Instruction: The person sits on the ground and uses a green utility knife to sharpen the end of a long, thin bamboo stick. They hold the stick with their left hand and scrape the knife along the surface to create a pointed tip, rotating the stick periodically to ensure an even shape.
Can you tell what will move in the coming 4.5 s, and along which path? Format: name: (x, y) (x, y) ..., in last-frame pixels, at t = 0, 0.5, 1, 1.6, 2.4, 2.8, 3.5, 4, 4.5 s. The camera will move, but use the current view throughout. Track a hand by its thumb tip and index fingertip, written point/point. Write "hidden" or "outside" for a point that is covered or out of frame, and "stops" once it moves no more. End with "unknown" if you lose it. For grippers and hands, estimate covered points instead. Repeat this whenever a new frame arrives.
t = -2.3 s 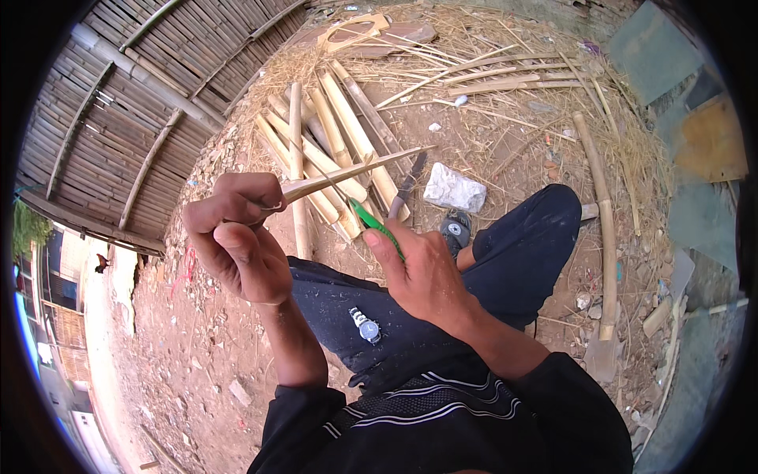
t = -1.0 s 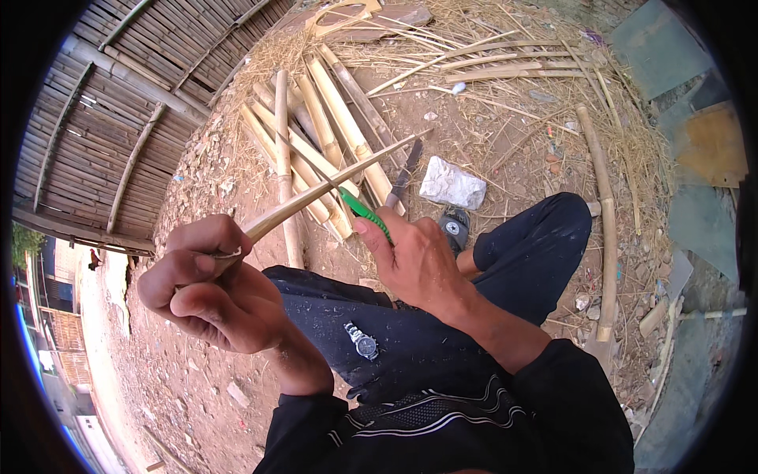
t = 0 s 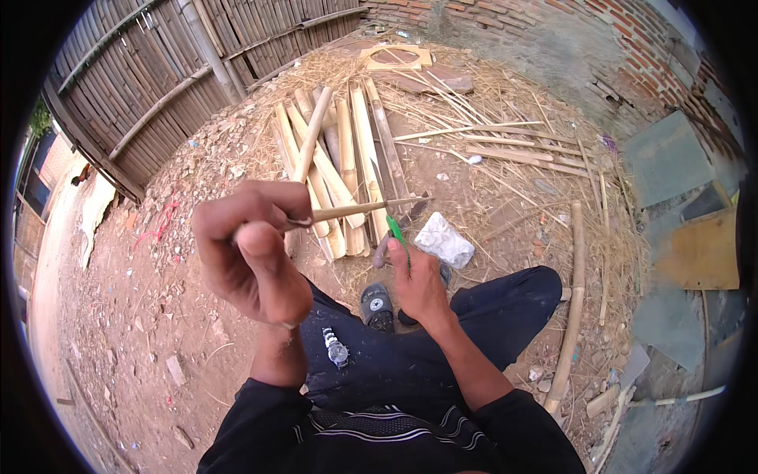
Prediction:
long thin bamboo stick: (349, 210) (368, 224) (358, 214) (374, 214) (372, 207) (374, 205) (365, 164) (358, 154) (368, 157)
green utility knife: (394, 229) (410, 235) (438, 222) (384, 232) (414, 213) (405, 221) (401, 216) (437, 250) (403, 206)
left hand: (235, 230)/(258, 202) (247, 230)/(271, 205) (242, 220)/(269, 195) (238, 250)/(267, 208) (194, 229)/(234, 202) (156, 208)/(222, 168) (147, 120)/(212, 101) (161, 97)/(214, 83) (170, 89)/(218, 76)
right hand: (395, 238)/(393, 255) (394, 243)/(401, 259) (437, 234)/(432, 253) (396, 240)/(399, 259) (414, 225)/(410, 244) (402, 230)/(406, 241) (398, 222)/(401, 231) (428, 244)/(431, 257) (397, 212)/(401, 225)

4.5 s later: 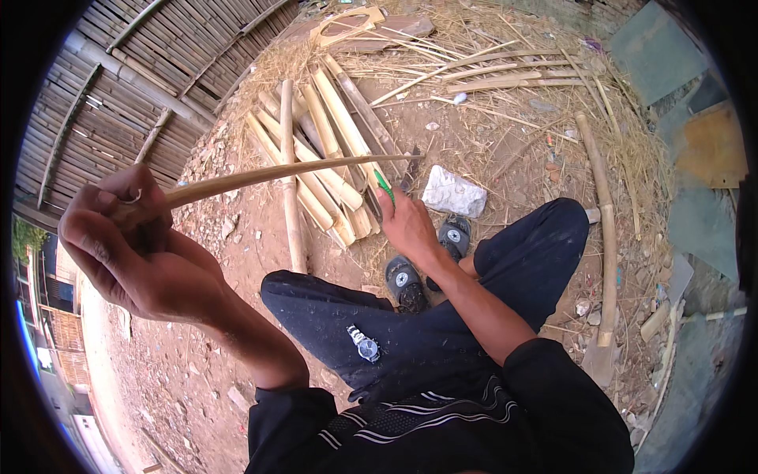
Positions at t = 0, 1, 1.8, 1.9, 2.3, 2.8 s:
long thin bamboo stick: (282, 171) (268, 180) (276, 171) (277, 166) (260, 169) (260, 173)
green utility knife: (383, 182) (368, 177) (382, 177) (378, 172) (362, 174) (371, 167)
left hand: (67, 233)/(100, 185) (65, 237)/(101, 199) (68, 232)/(103, 189) (64, 215)/(97, 175) (70, 203)/(102, 181) (74, 192)/(106, 159)
right hand: (377, 191)/(389, 201) (375, 187)/(384, 199) (384, 184)/(390, 197) (377, 178)/(385, 194) (365, 181)/(378, 203) (373, 175)/(382, 201)

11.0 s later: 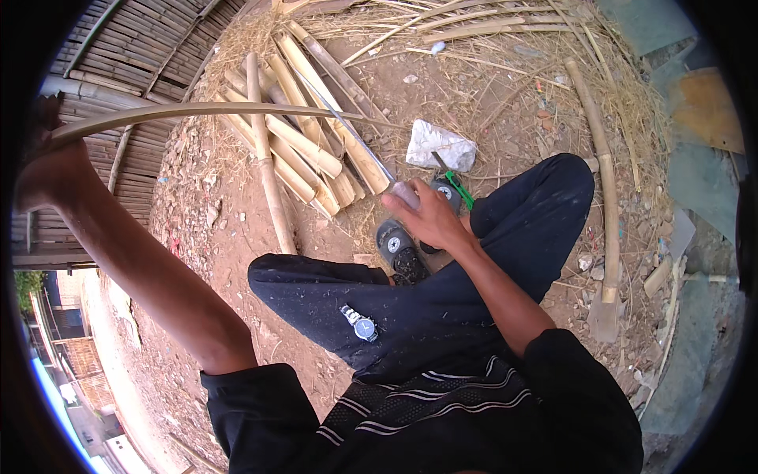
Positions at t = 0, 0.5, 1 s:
large knife with brown handle: (373, 160) (381, 154) (400, 151)
right hand: (388, 195)/(408, 204) (396, 186)/(415, 205) (407, 173)/(425, 198)

